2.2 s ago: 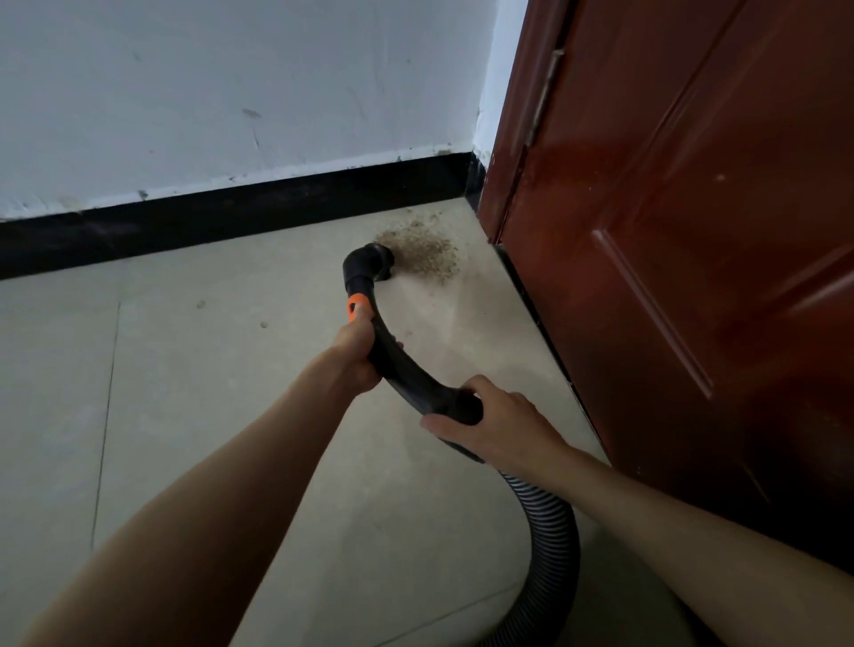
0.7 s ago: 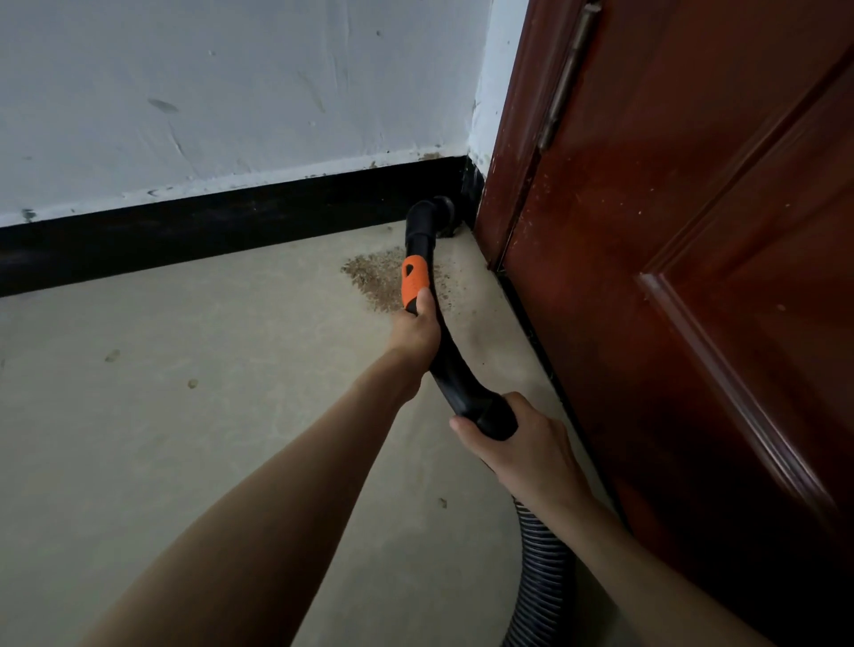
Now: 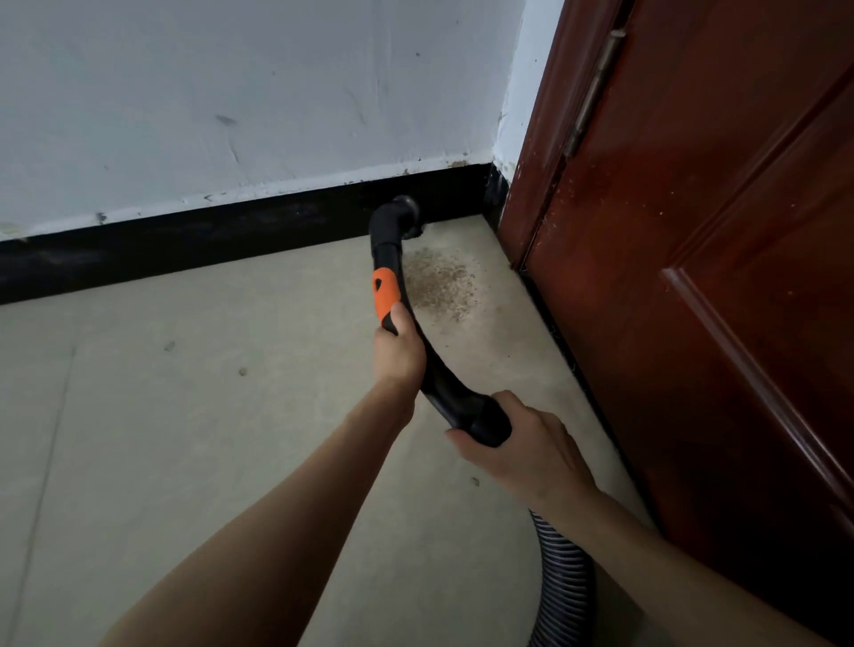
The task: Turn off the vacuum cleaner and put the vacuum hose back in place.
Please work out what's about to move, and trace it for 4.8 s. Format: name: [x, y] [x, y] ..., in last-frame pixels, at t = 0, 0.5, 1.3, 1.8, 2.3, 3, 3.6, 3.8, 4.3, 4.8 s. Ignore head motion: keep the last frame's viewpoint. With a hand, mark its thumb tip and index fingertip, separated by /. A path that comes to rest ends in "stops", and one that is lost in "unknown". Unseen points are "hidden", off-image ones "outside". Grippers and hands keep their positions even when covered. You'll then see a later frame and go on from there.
black vacuum hose with handle and brush nozzle: [480, 416] [435, 449] [485, 434] [517, 417] [523, 414] [423, 468] [467, 459] [487, 457] [527, 444] [532, 422]
left hand: [395, 301]/[410, 328] [331, 340]/[346, 368] [402, 313]/[408, 347] [454, 293]/[460, 332] [472, 289]/[472, 318] [326, 344]/[339, 377] [377, 327]/[383, 358] [404, 321]/[407, 353] [455, 304]/[451, 335] [479, 288]/[473, 323]
right hand: [448, 434]/[478, 423] [393, 479]/[433, 461] [452, 445]/[480, 449] [482, 419]/[506, 430] [488, 416]/[516, 428] [372, 500]/[428, 501] [424, 484]/[466, 495] [447, 475]/[489, 495] [491, 449]/[519, 473] [501, 423]/[523, 445]

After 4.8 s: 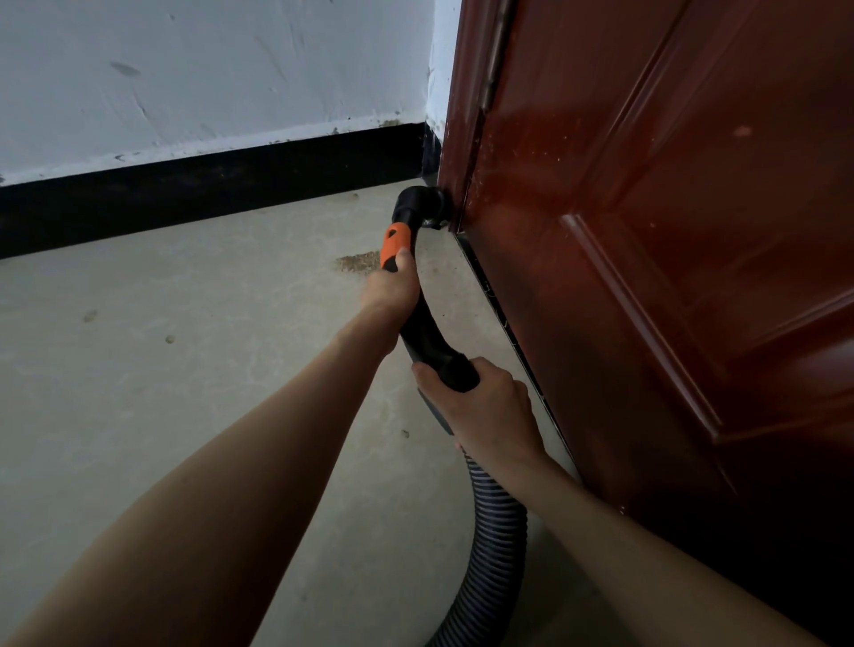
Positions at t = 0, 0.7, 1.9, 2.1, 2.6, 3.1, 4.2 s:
black vacuum hose with handle and brush nozzle: [454, 371] [445, 374] [383, 440] [399, 443] [376, 427] [416, 437] [477, 432]
left hand: [404, 245]/[403, 281] [390, 234]/[398, 274] [293, 285]/[311, 332] [311, 283]/[326, 328] [285, 274]/[294, 312] [336, 272]/[342, 317] [428, 264]/[425, 304]
right hand: [413, 368]/[443, 391] [402, 377]/[432, 392] [321, 465]/[380, 487] [337, 466]/[395, 491] [310, 448]/[366, 476] [357, 443]/[403, 479] [435, 434]/[461, 463]

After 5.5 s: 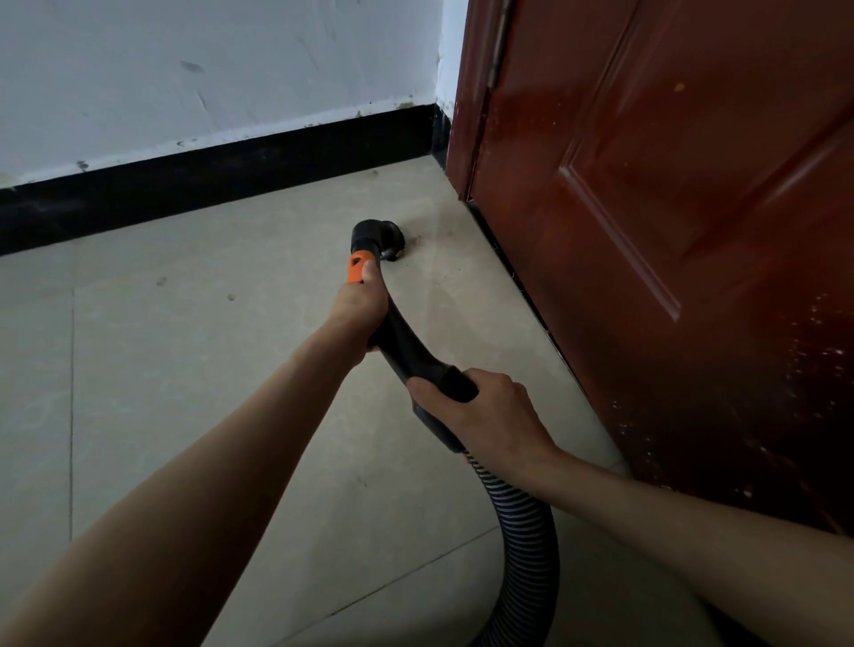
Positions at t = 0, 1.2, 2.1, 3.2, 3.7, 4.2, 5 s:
black vacuum hose with handle and brush nozzle: [451, 384] [514, 371] [465, 416] [557, 431] [534, 435] [533, 458] [372, 330]
left hand: [371, 256]/[379, 294] [464, 236]/[464, 276] [368, 283]/[375, 317] [488, 270]/[491, 313] [458, 276]/[462, 314] [456, 306]/[454, 336] [220, 190]/[236, 227]
right hand: [412, 386]/[447, 415] [484, 363]/[502, 391] [421, 424]/[456, 446] [524, 421]/[536, 458] [499, 419]/[508, 454] [500, 451]/[512, 483] [336, 362]/[367, 337]

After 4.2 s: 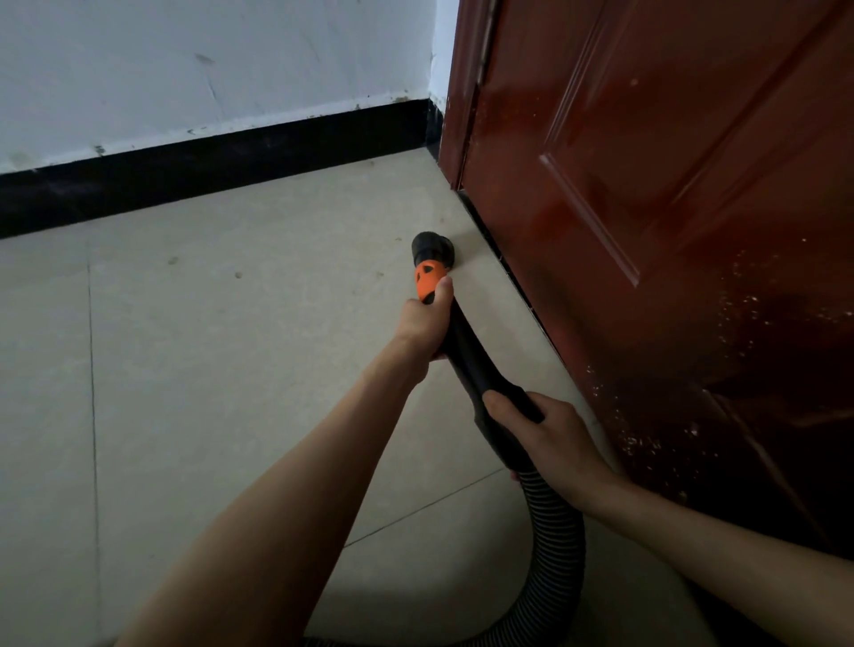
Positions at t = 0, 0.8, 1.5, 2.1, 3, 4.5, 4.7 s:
black vacuum hose with handle and brush nozzle: [512, 407] [371, 293] hidden hidden hidden hidden hidden
left hand: [446, 276]/[444, 305] [237, 168]/[249, 203] unknown
right hand: [482, 396]/[494, 428] [340, 317]/[366, 300] unknown

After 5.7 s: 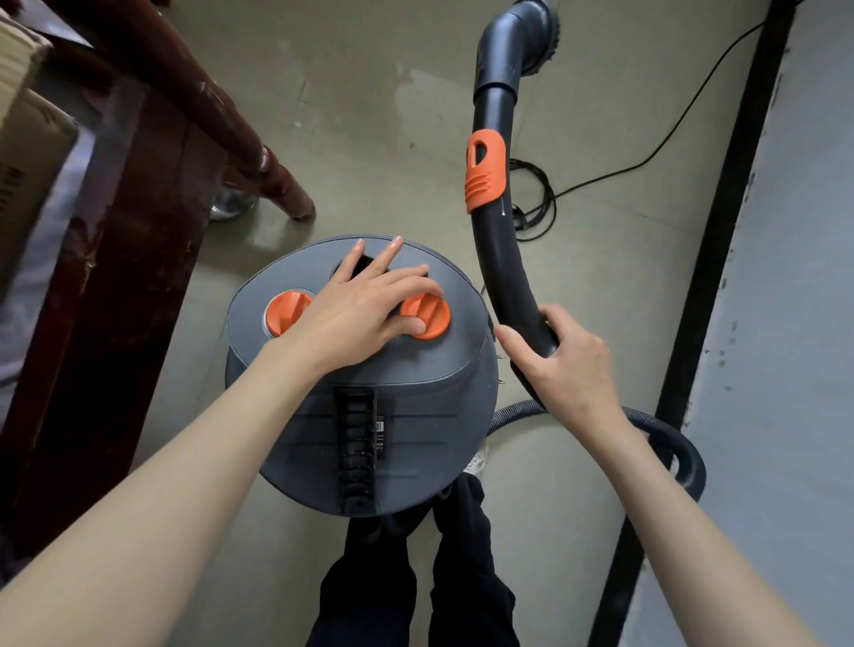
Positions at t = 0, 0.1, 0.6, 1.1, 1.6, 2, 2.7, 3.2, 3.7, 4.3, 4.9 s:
black vacuum hose with handle and brush nozzle: [539, 354] [539, 356] [541, 364] [546, 373] outside hidden hidden outside [390, 574] [417, 530] [403, 524]
left hand: [426, 319]/[439, 285] [427, 321]/[439, 287] [433, 322]/[432, 281] [436, 357]/[486, 286] unknown
right hand: [497, 325]/[517, 326] [497, 329]/[516, 329] [496, 343]/[518, 341] [489, 375]/[515, 369] outside unknown

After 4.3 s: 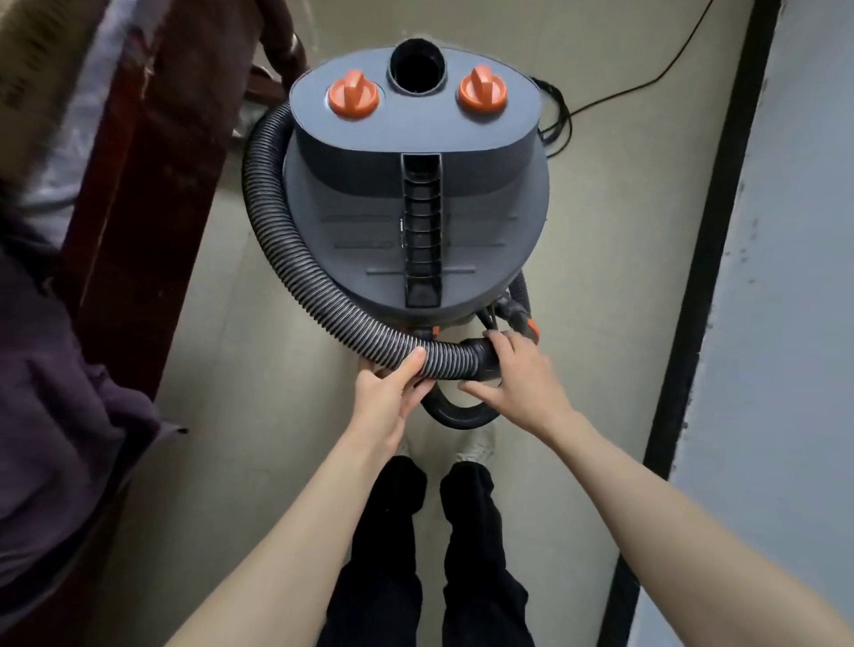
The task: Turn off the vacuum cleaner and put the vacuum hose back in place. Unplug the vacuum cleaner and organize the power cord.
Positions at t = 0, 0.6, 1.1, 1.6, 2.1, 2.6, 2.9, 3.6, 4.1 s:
black vacuum hose with handle and brush nozzle: [467, 360] [452, 358] [453, 342] [446, 339] [442, 333] [457, 339] [457, 339] [457, 339] hidden
left hand: [424, 355]/[408, 339] [406, 338]/[393, 333] [389, 334]/[388, 341] [397, 333]/[389, 347] [392, 321]/[391, 348] [428, 342]/[409, 309] [773, 195]/outside unknown
right hand: [461, 384]/[485, 339] [446, 374]/[464, 332] [456, 366]/[469, 332] [456, 345]/[467, 323] [453, 345]/[465, 318] [526, 367]/[540, 330] outside unknown

